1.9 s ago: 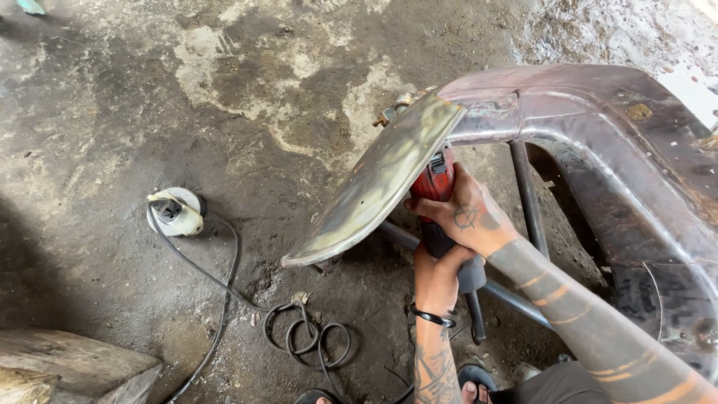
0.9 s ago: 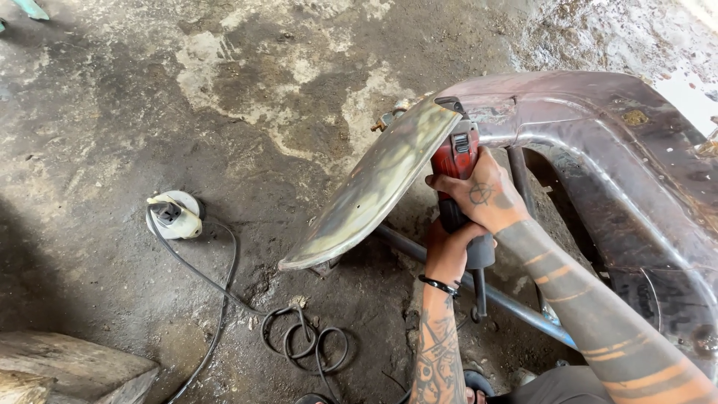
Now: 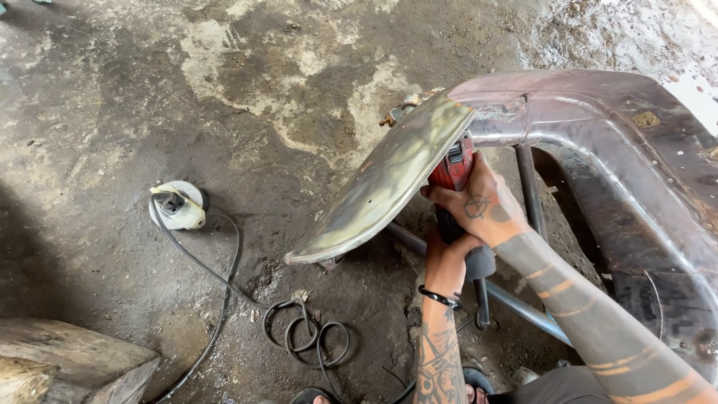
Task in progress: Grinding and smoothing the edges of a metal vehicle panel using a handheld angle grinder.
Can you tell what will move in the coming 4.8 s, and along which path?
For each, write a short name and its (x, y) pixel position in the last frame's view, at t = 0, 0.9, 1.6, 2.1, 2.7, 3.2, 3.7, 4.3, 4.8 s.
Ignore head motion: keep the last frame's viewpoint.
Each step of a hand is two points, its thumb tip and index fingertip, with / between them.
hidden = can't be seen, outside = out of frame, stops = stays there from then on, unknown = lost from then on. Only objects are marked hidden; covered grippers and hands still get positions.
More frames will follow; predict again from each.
red and black angle grinder: (454, 190) (449, 196) (477, 178) (475, 176) (483, 181) (483, 183) (477, 186) (484, 179) (483, 175)
left hand: (490, 237)/(469, 217) (486, 246)/(469, 228) (508, 226)/(497, 212) (507, 224)/(496, 208) (512, 228)/(504, 214) (511, 228)/(505, 214) (506, 232)/(503, 216) (513, 226)/(506, 212) (515, 224)/(506, 209)
right hand: (421, 187)/(453, 164) (413, 191)/(441, 169) (449, 184)/(488, 160) (444, 184)/(482, 157) (458, 186)/(494, 159) (460, 188)/(495, 159) (451, 190)/(487, 161) (458, 182)/(495, 157) (456, 181)/(492, 155)

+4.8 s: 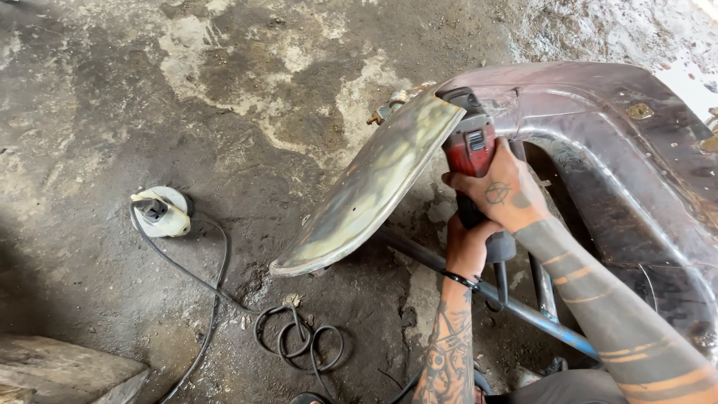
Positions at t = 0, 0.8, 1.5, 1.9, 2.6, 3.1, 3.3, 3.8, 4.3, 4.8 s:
red and black angle grinder: (473, 175) (489, 170) (481, 177) (488, 179) (480, 178) (484, 178) (476, 176) (476, 174) (473, 173) (470, 172)
left hand: (507, 225)/(498, 209) (520, 218)/(511, 206) (514, 224)/(506, 208) (518, 227)/(513, 212) (510, 225)/(502, 209) (515, 226)/(510, 210) (506, 223)/(500, 207) stops
right hand: (445, 182)/(482, 154) (461, 176)/(497, 153) (456, 183)/(494, 155) (465, 186)/(503, 162) (457, 182)/(492, 158) (459, 184)/(498, 158) (451, 182)/(490, 155) (447, 179)/(483, 152) (436, 179)/(467, 155) (439, 180)/(466, 156)

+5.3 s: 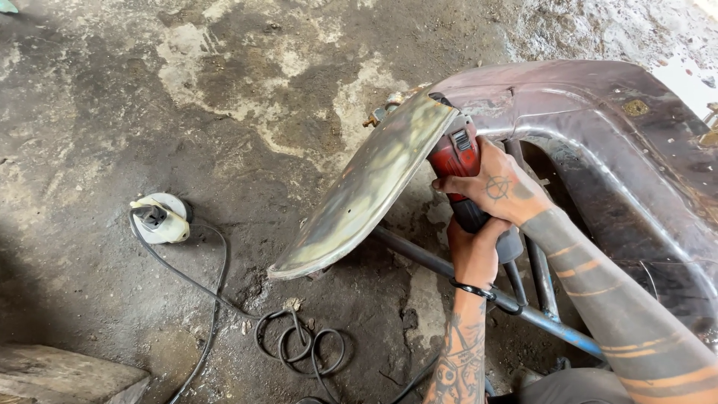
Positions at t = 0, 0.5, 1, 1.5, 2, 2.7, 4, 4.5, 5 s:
red and black angle grinder: (463, 176) (462, 176) (462, 177) (462, 176) (461, 176) (461, 178) (454, 185) (448, 192) (443, 199)
left hand: (514, 220)/(503, 206) (513, 220)/(503, 207) (509, 221)/(501, 208) (508, 221)/(501, 208) (509, 222)/(498, 207) (509, 223)/(497, 210) (503, 234)/(487, 215) (502, 231)/(483, 207) (499, 238)/(478, 213)
right hand: (428, 186)/(452, 160) (428, 185)/(453, 160) (427, 184)/(452, 157) (431, 184)/(457, 158) (431, 184)/(457, 159) (429, 186)/(453, 157) (430, 198)/(453, 160) (426, 204)/(446, 167) (416, 212)/(439, 161)

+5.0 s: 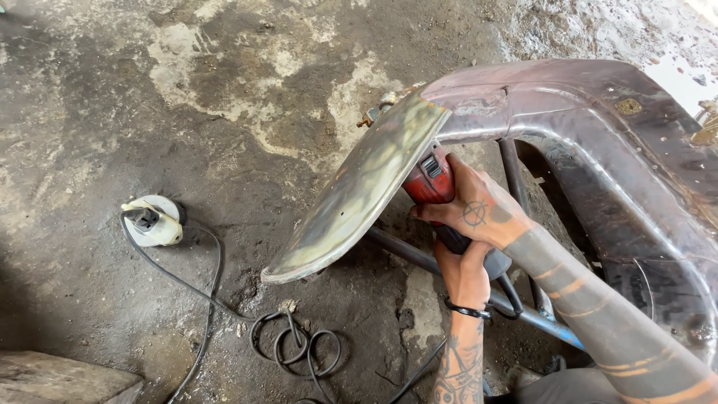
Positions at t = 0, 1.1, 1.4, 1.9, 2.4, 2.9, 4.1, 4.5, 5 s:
red and black angle grinder: (438, 200) (462, 175) (465, 169) (464, 173) (465, 171) (460, 176) (455, 181) (474, 168) (461, 174)
left hand: (494, 239)/(473, 214) (497, 220)/(485, 204) (505, 219)/(496, 204) (508, 218)/(498, 204) (509, 215)/(498, 202) (507, 220)/(495, 205) (502, 224)/(491, 208) (512, 214)/(502, 199) (505, 215)/(493, 202)
right hand: (410, 213)/(433, 162) (433, 181)/(468, 154) (437, 177)/(468, 152) (431, 181)/(463, 156) (423, 183)/(456, 157) (427, 187)/(456, 158) (423, 188)/(448, 160) (447, 174)/(481, 153) (432, 181)/(465, 155)

